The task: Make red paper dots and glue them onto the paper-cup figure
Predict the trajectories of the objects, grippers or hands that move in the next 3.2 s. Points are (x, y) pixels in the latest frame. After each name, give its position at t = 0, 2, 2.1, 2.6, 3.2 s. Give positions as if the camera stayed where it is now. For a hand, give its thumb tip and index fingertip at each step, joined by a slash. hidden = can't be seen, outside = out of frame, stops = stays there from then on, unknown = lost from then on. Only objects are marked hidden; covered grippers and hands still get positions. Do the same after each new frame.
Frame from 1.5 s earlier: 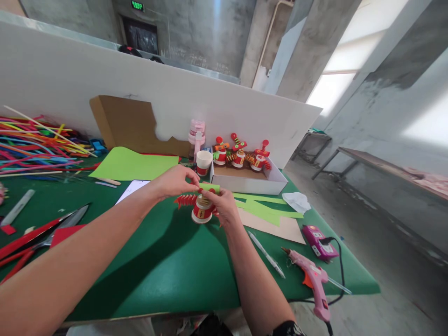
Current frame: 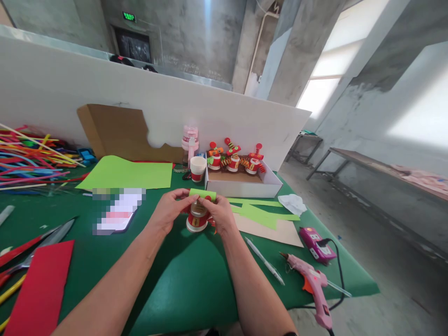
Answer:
red paper-cup figure with green head: (198, 212) hidden (198, 210) (206, 198) (206, 200)
left hand: (201, 196)/(194, 195) (163, 186)/(164, 183) (164, 186)/(165, 183) (167, 189)/(168, 185) (164, 186)/(163, 188)

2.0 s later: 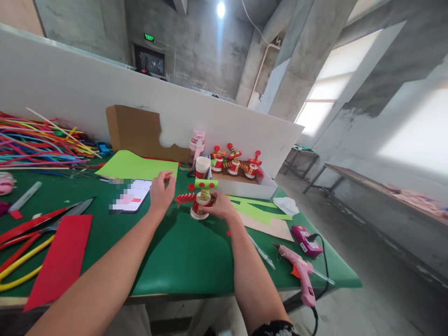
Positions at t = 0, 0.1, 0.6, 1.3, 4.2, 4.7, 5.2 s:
red paper-cup figure with green head: hidden (202, 200) (209, 191) stops
left hand: (174, 175)/(174, 173) (175, 175)/(175, 173) (177, 178)/(177, 176) (173, 177)/(172, 180) (180, 183)/(176, 178) unknown

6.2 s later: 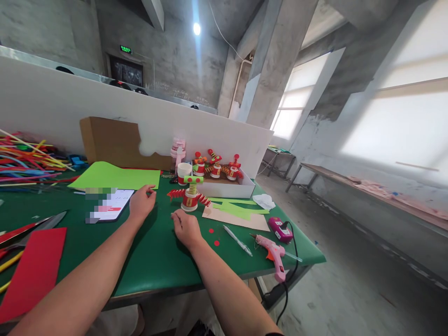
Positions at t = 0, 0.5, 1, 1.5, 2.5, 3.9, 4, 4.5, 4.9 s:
long green paper strip: (255, 211) (255, 211) (255, 211) (255, 211) (233, 208) (232, 205) (232, 205) (227, 205) (227, 206)
right hand: (172, 214)/(170, 221) (169, 217)/(174, 227) (166, 228)/(166, 221) (241, 193)/(241, 196) (236, 212)/(237, 207) unknown

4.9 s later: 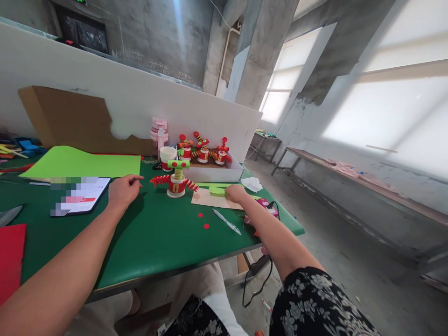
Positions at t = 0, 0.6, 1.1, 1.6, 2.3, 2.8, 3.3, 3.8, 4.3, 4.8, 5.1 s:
long green paper strip: (213, 185) (213, 185) (213, 185) (213, 185) (224, 185) (221, 184) (228, 172) outside outside outside outside
long green paper strip: (217, 189) (218, 185) (220, 185) (223, 188) (227, 191) (222, 191) (240, 176) (153, 305) (155, 289) (132, 327) outside
left hand: (145, 179)/(141, 177) (146, 180)/(142, 179) (142, 183)/(148, 182) (144, 184)/(150, 183) (143, 184)/(149, 183) (143, 183)/(148, 182) (133, 170)/(136, 166) (136, 279)/(137, 269) (135, 287)/(122, 296) (132, 274)/(116, 284) (116, 273)/(98, 283)
right hand: (226, 199)/(226, 194) (225, 192)/(226, 187) (230, 188)/(229, 188) (223, 186)/(223, 182) (239, 195)/(234, 193) (238, 192)/(233, 190) (225, 172)/(222, 170) (133, 304)/(134, 298) (147, 270)/(140, 296) (113, 327)/(112, 302) outside

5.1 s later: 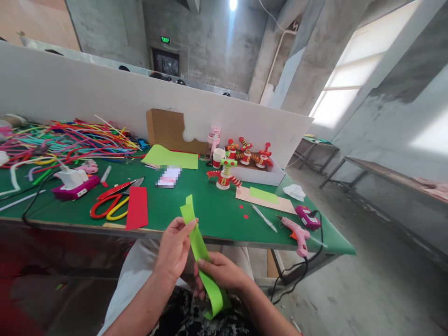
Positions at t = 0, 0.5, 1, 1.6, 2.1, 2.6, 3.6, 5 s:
long green paper strip: (200, 255) (205, 257) (201, 250) (207, 257) (210, 260) (211, 258) (211, 261) (169, 222)
long green paper strip: (202, 255) (207, 258) (203, 252) (208, 258) (211, 261) (212, 260) (212, 263) (169, 223)
left hand: (199, 220)/(187, 226) (201, 216)/(189, 224) (191, 207)/(177, 214) (209, 224)/(196, 212) (200, 216)/(191, 218) (199, 217)/(193, 223) (206, 222)/(194, 229) (141, 241)/(145, 235)
right hand: (197, 259)/(194, 275) (200, 245)/(193, 256) (202, 269)/(196, 265) (198, 234)/(194, 245) (200, 234)/(199, 246) (202, 233)/(199, 241) (201, 234)/(200, 247) (221, 201)/(218, 191)

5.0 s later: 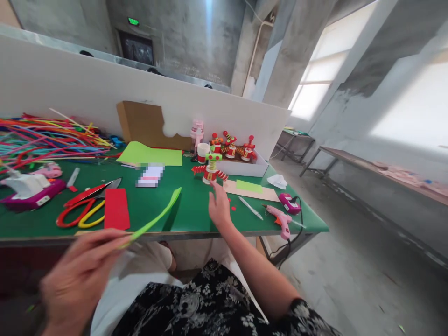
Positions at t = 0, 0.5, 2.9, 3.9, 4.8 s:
long green paper strip: (154, 221) (180, 227) (199, 214) (194, 213) (195, 193)
long green paper strip: (154, 222) (180, 228) (199, 215) (195, 214) (201, 214)
left hand: (122, 243)/(127, 237) (164, 274)/(179, 268) (159, 196)/(153, 211) (214, 217)/(218, 225) (191, 198)/(191, 200)
right hand: (208, 194)/(204, 185) (174, 242)/(175, 256) (235, 212)/(235, 218) (248, 212)/(242, 213) (232, 205)/(229, 202)

